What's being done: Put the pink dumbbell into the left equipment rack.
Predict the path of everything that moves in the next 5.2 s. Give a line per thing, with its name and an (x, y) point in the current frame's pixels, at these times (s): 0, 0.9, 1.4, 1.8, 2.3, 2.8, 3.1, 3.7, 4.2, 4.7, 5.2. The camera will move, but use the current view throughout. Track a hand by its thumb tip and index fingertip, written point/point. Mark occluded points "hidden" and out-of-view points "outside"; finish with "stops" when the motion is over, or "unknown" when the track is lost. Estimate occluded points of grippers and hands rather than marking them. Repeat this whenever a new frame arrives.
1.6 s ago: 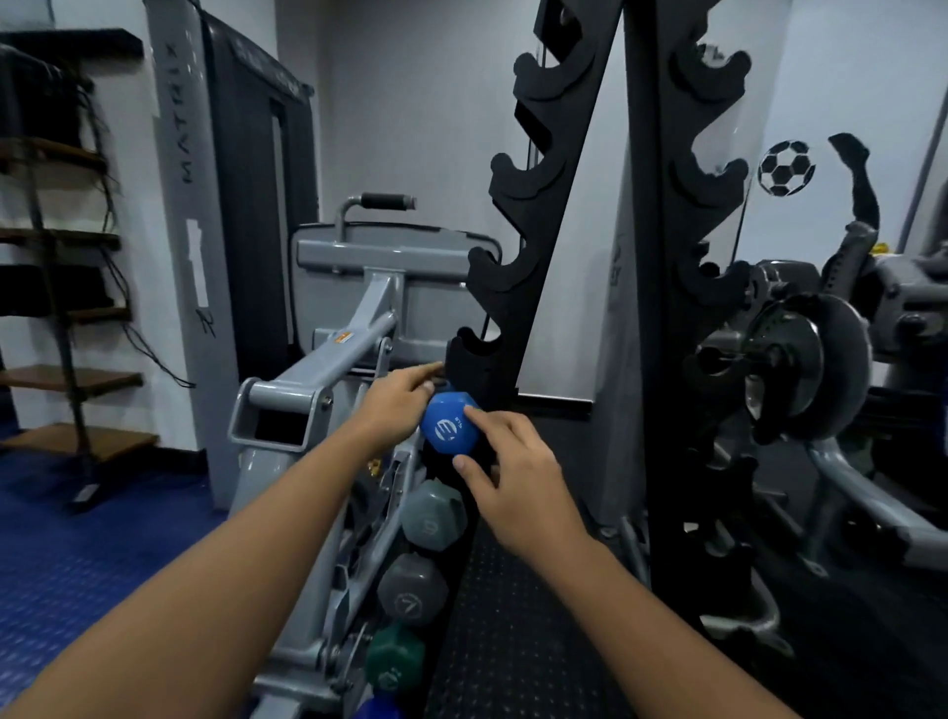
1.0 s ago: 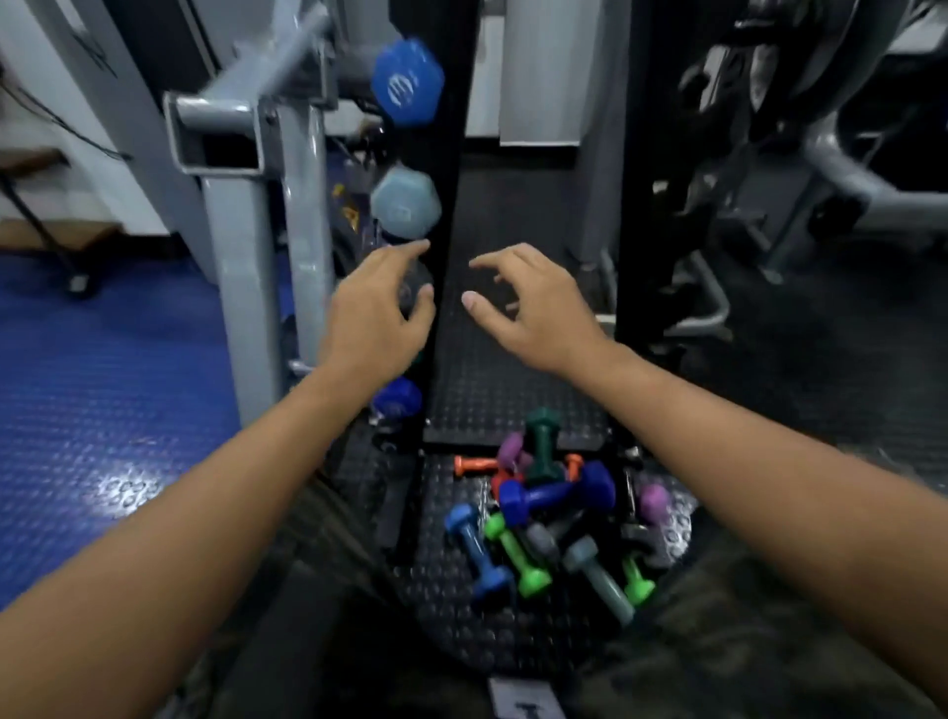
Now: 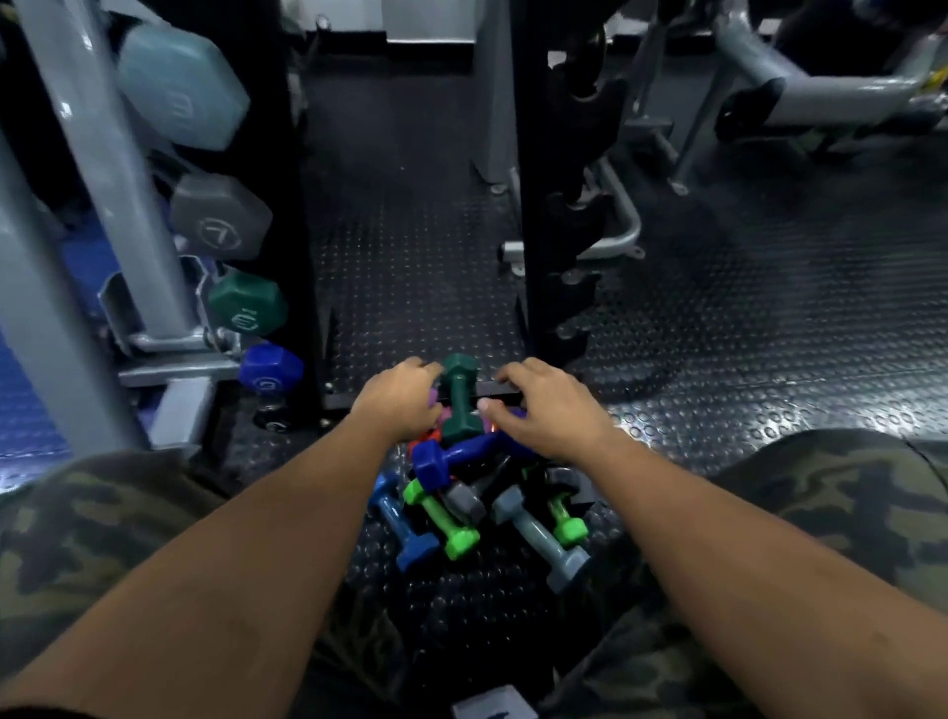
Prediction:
dark green dumbbell: (461, 397) (461, 397) (461, 397) (459, 391) (460, 393) (478, 380) (452, 355) (384, 317) stops
pink dumbbell: (440, 408) (440, 408) (440, 408) (436, 395) (438, 403) (436, 413) (394, 418) (416, 403) (388, 322) (133, 34) outside
left hand: (444, 399)/(441, 367) (392, 476)/(384, 449) (403, 439)/(391, 426) (446, 393)/(440, 385) (445, 403)/(435, 397) (419, 404)/(406, 402) (371, 402)/(374, 408) (396, 389)/(388, 396) (363, 326)/(322, 318) (81, 27)/outside outside
right hand: (481, 402)/(498, 381) (433, 490)/(446, 471) (416, 416)/(420, 408) (445, 404)/(462, 394) (448, 399)/(452, 400) (469, 376)/(471, 376) (424, 371)/(423, 381) (445, 389)/(443, 396) (410, 324)/(425, 293) (269, 131)/(261, 28) outside

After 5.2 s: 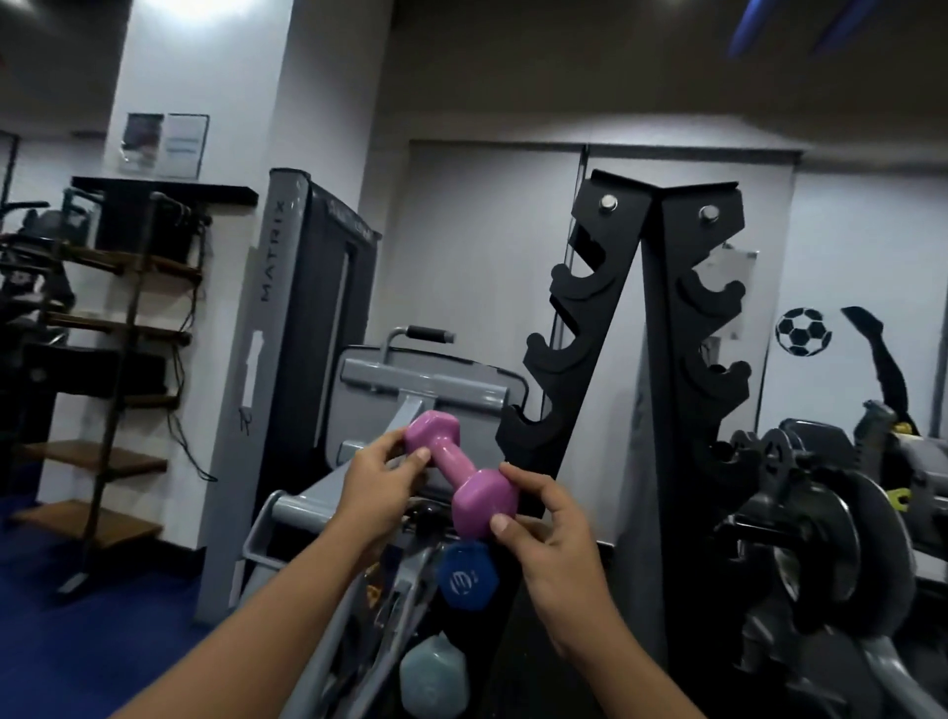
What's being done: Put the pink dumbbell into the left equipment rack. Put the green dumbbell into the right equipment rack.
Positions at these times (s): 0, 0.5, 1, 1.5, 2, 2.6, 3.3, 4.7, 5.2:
pink dumbbell: (459, 470) (489, 473) (488, 482) stops
left hand: (424, 459)/(427, 439) (466, 456)/(473, 445) (492, 460)/(502, 460) (494, 461)/(504, 471) (472, 478)/(485, 477) outside/(525, 679) outside outside outside
right hand: (491, 524)/(499, 473) (500, 500)/(516, 458) (490, 487)/(509, 446) (489, 486)/(510, 444) (491, 488)/(507, 446) outside/(562, 677) outside outside outside

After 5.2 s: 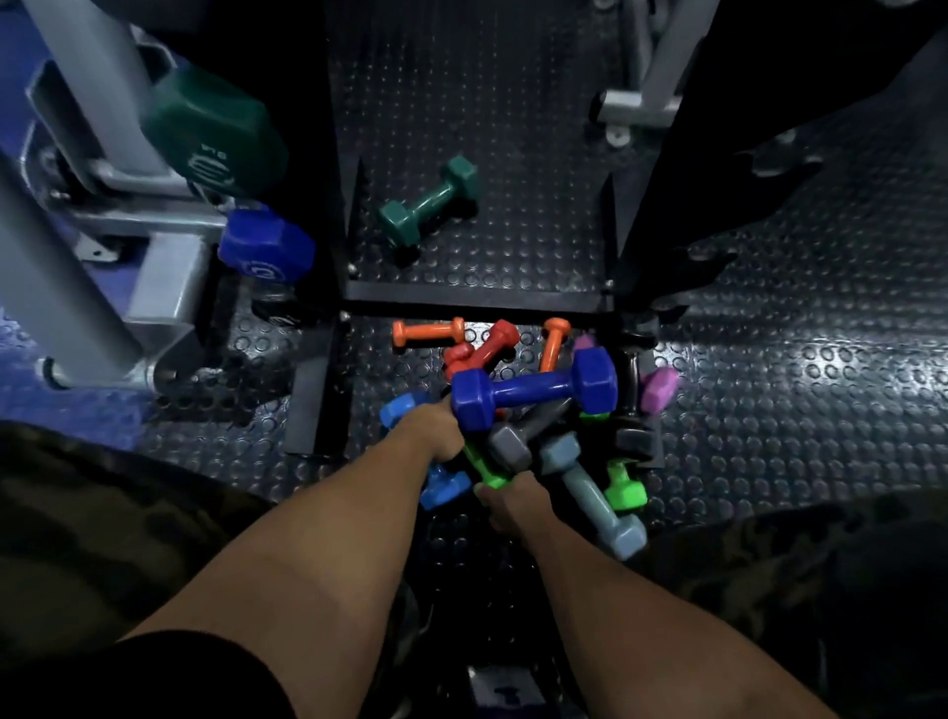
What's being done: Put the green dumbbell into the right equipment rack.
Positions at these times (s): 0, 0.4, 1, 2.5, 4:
lime green dumbbell: (480, 464) (479, 481) (429, 404) hidden hidden
left hand: (450, 438)/(457, 413) (472, 466)/(461, 442) (396, 384)/(361, 354) unknown
right hand: (470, 490)/(502, 500) (471, 501)/(492, 515) (467, 438)/(480, 426) unknown

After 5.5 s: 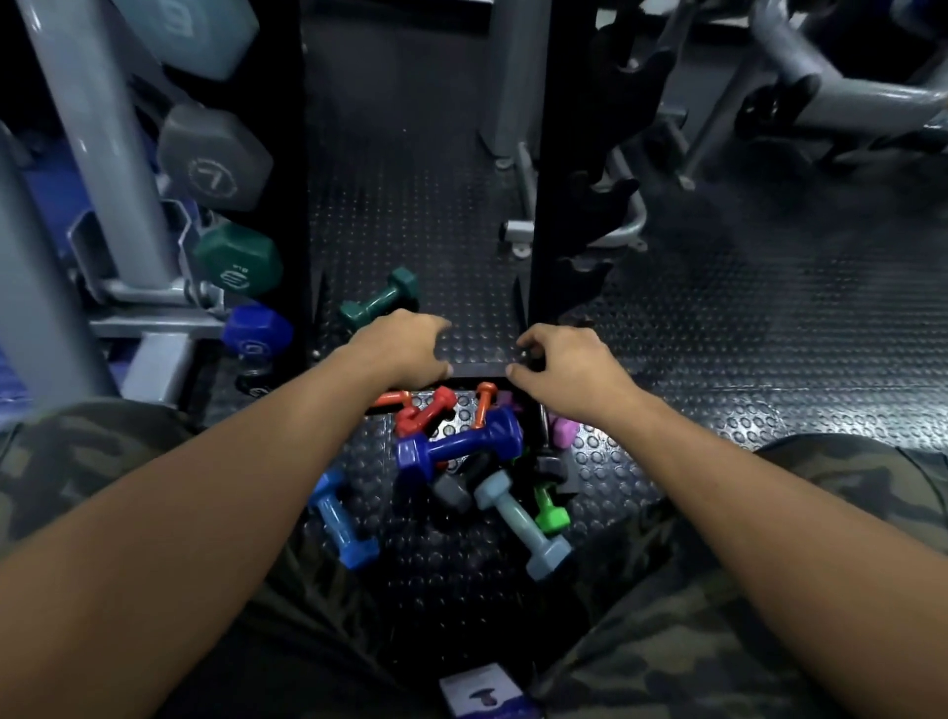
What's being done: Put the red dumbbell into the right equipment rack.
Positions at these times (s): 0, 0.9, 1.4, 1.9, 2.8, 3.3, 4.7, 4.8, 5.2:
red dumbbell: (425, 412) (430, 402) (430, 400) (404, 331) hidden hidden hidden hidden hidden
left hand: (456, 371)/(449, 316) (429, 421)/(408, 422) (420, 423)/(401, 414) (371, 356)/(361, 330) unknown
right hand: (508, 365)/(520, 344) (438, 390)/(453, 394) (447, 387)/(449, 379) (444, 320)/(437, 305) unknown

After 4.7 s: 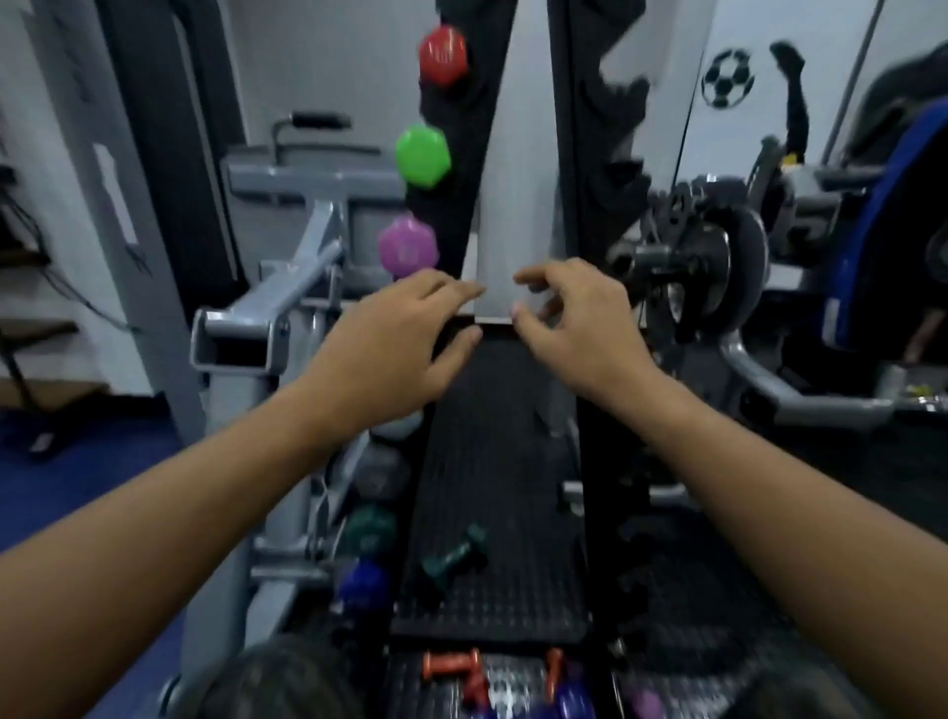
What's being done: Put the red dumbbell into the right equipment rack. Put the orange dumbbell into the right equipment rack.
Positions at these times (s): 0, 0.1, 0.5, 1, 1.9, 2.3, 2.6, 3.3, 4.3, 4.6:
orange dumbbell: (450, 664) (450, 664) (450, 664) (450, 664) (458, 677) (461, 666) (476, 634) (502, 478) (457, 42) outside
left hand: (477, 330)/(478, 283) (489, 407)/(488, 373) (487, 580)/(483, 576) (458, 659)/(452, 657) (452, 689)/(444, 685) (449, 667)/(448, 666) (462, 630)/(460, 629) (486, 476)/(480, 471) (405, 43)/(392, 15) outside
right hand: (518, 303)/(520, 279) (527, 368)/(531, 358) (523, 577)/(524, 586) (499, 652)/(500, 657) (479, 673)/(475, 673) (485, 666)/(482, 666) (499, 639)/(494, 632) (523, 471)/(527, 460) (537, 61)/(528, 2) (522, 3)/outside

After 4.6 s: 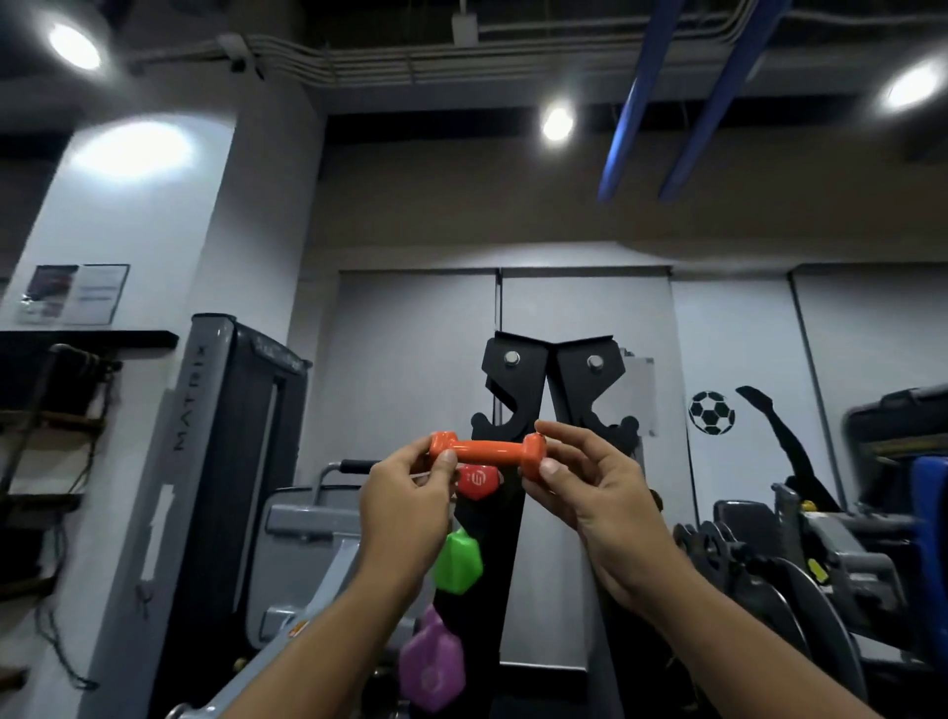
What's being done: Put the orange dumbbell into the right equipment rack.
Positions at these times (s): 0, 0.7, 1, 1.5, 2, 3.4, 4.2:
orange dumbbell: (487, 452) (485, 396) (494, 407) (487, 411) (490, 414) hidden hidden
left hand: (450, 449)/(439, 431) (460, 393)/(454, 384) (480, 427)/(489, 414) (486, 420)/(499, 428) (485, 417)/(479, 400) outside outside
right hand: (543, 466)/(536, 432) (505, 404)/(499, 376) (497, 414)/(492, 386) (495, 418)/(490, 390) (501, 448)/(496, 405) outside outside

